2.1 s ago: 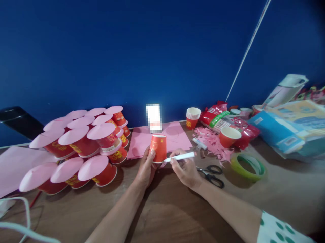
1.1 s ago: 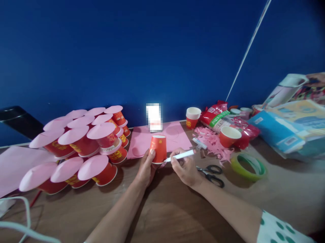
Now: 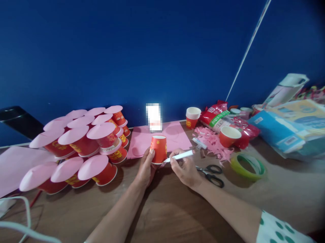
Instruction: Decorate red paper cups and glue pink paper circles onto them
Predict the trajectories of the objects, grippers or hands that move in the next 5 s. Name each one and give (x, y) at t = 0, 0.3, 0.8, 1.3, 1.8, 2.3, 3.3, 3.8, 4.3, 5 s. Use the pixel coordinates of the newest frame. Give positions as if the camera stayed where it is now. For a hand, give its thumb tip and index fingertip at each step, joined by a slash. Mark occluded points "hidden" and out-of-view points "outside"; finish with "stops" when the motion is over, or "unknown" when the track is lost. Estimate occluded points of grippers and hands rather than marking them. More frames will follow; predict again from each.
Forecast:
left hand: (154, 150)/(158, 147) (154, 150)/(159, 147) (152, 149)/(158, 148) (155, 151)/(158, 148) (153, 150)/(158, 147) (151, 149)/(158, 147) (154, 151)/(163, 153) (158, 153)/(164, 151) (152, 148)/(160, 148) (152, 149)/(161, 148)

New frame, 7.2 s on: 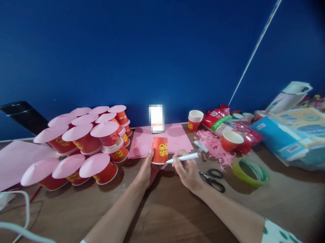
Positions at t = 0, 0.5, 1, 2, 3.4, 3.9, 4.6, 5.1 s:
left hand: (154, 149)/(162, 150) (157, 152)/(161, 148) (160, 153)/(162, 149) (157, 152)/(162, 150) (159, 154)/(161, 149) (158, 153)/(161, 148) (160, 153)/(164, 150) (158, 153)/(160, 147)

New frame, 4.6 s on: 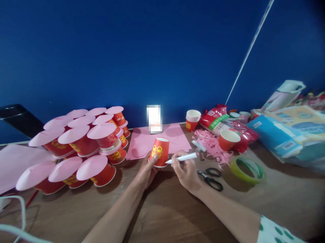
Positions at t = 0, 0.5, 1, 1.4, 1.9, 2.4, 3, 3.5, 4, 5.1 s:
left hand: (158, 154)/(162, 151) (156, 153)/(158, 147) (157, 154)/(160, 149) (155, 153)/(159, 148) (157, 154)/(160, 150) (156, 153)/(159, 146) (160, 156)/(159, 149) (161, 156)/(157, 146) (162, 157)/(159, 148) (161, 156)/(158, 146)

